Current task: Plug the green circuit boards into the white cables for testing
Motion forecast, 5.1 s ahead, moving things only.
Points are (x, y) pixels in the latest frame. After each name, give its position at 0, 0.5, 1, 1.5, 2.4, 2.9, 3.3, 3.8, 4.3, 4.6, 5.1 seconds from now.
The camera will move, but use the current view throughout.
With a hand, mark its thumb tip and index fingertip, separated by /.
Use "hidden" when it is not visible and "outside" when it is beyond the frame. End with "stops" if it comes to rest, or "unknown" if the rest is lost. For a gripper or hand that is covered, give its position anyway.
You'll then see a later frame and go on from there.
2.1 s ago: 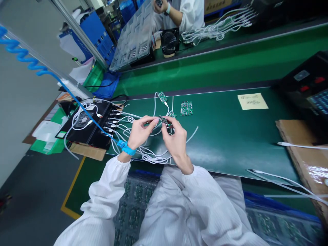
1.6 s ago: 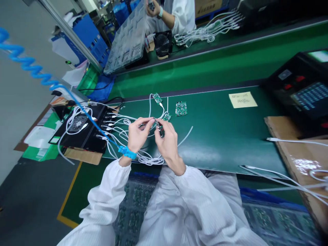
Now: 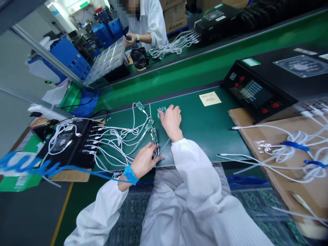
green circuit board: (161, 111) (169, 118) (176, 141) (182, 139) (187, 133) (188, 133) (188, 135) (187, 135) (184, 133) (182, 134) (181, 135)
green circuit board: hidden hidden hidden hidden hidden hidden hidden hidden hidden (202, 128) (198, 135)
white test cable: (162, 150) (162, 150) (164, 146) (166, 145) (169, 144) (171, 146) (171, 146) (170, 146) (169, 144) stops
left hand: (163, 157)/(160, 148) (163, 155)/(159, 148) (165, 155)/(166, 147) (172, 145)/(168, 144) (174, 143)/(171, 144) (177, 146)/(174, 145) (177, 146)/(176, 144) (174, 144)/(173, 144) (174, 142)/(172, 141) (174, 143)/(171, 142) (172, 142)/(169, 141)
right hand: (160, 113)/(166, 110) (171, 120)/(171, 119) (173, 141)/(176, 142) (178, 137)/(182, 136) (180, 132)/(187, 131) (181, 133)/(188, 131) (182, 133)/(188, 131) (180, 134)/(186, 132) (177, 134)/(182, 131) (189, 124)/(192, 127) (181, 131)/(187, 140)

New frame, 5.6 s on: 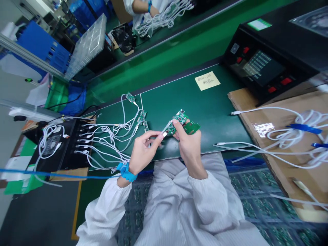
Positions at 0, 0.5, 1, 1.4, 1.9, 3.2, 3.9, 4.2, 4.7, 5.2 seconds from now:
green circuit board: (176, 122) (156, 124) (152, 129) (152, 129) (154, 127) (165, 114) (172, 113) (158, 117) stops
green circuit board: (191, 128) (168, 135) (164, 138) (162, 139) (163, 135) (179, 121) (178, 120) (177, 120) (141, 174) (152, 182)
white test cable: (160, 137) (145, 129) (143, 128) (144, 127) (145, 127) (154, 151) (160, 151) (154, 149) stops
white test cable: hidden hidden hidden hidden hidden hidden hidden hidden (113, 175) (116, 184)
left hand: (163, 135)/(163, 134) (151, 125)/(153, 116) (148, 123)/(149, 119) (149, 124)/(151, 119) (150, 121)/(151, 120) (156, 135)/(147, 138) (149, 126)/(148, 125) (115, 162)/(113, 172) (117, 169)/(120, 170) (109, 177)/(116, 176)
right hand: (174, 119)/(175, 124) (158, 125)/(154, 121) (155, 129)/(150, 123) (155, 130)/(149, 123) (156, 127)/(151, 121) (163, 114)/(165, 111) (167, 112)/(169, 107) (167, 121)/(171, 116) (130, 175)/(138, 179) (144, 180)/(143, 180)

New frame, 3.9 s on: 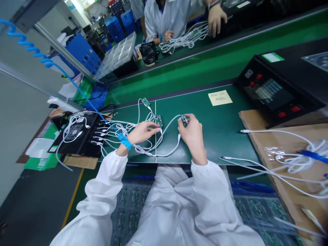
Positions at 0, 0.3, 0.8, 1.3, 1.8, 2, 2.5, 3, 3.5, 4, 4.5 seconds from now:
green circuit board: (184, 121) (176, 121) stops
green circuit board: (188, 128) (187, 128) (144, 174) (155, 183) (152, 179) (153, 170) (170, 154) (175, 139) (174, 142) stops
white test cable: (168, 154) (163, 129) stops
white test cable: hidden hidden (119, 169) (122, 176) (126, 172) (139, 157) (147, 151) (148, 151) (152, 155) stops
left hand: (160, 129)/(159, 128) (127, 155)/(122, 165) (125, 164)/(126, 166) (118, 168)/(123, 170) (126, 166)/(125, 167) (154, 161)/(156, 160) (157, 148)/(161, 156) (158, 150)/(164, 153) (164, 157)/(165, 153) (162, 155)/(165, 155) (161, 153)/(164, 155)
right hand: (179, 119)/(181, 115) (178, 127)/(183, 124) (134, 173)/(140, 178) (148, 179)/(146, 179) (137, 177)/(135, 180) (138, 169)/(142, 175) (167, 149)/(166, 143) (182, 129)/(176, 124) (182, 132)/(171, 128) (181, 132)/(172, 129) (177, 134)/(173, 129)

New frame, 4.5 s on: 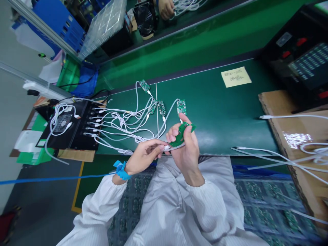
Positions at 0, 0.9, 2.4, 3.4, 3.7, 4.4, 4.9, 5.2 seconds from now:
green circuit board: (181, 135) (184, 132) (181, 139) (174, 134) (179, 130) (161, 130) stops
white test cable: (155, 149) (154, 148) (154, 147) (149, 141) (144, 139) (145, 138) stops
left hand: (166, 146)/(169, 147) (166, 145)/(168, 145) (166, 144)/(165, 145) (158, 135)/(158, 136) (151, 128)/(153, 125) (157, 128)/(159, 124) (155, 125)/(157, 121) (155, 125)/(157, 124)
right hand: (189, 124)/(181, 117) (198, 107)/(190, 127) (190, 119)/(188, 128) (193, 119)/(181, 119) (195, 116)/(181, 120) (168, 125)/(160, 116) (166, 128)/(158, 119) (167, 127)/(156, 120)

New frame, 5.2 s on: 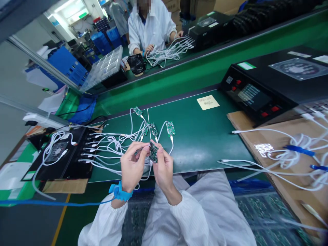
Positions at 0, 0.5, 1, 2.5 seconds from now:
right hand: (159, 148)/(149, 141) (158, 149)/(148, 143) (159, 148)/(150, 142) (159, 150)/(156, 141)

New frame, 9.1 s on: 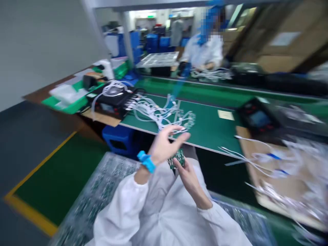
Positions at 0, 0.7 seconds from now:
stack of green circuit boards: (176, 159) (226, 141)
left hand: (175, 140)/(172, 135) (230, 130)/(223, 134)
right hand: (173, 158)/(171, 154) (236, 141)/(226, 141)

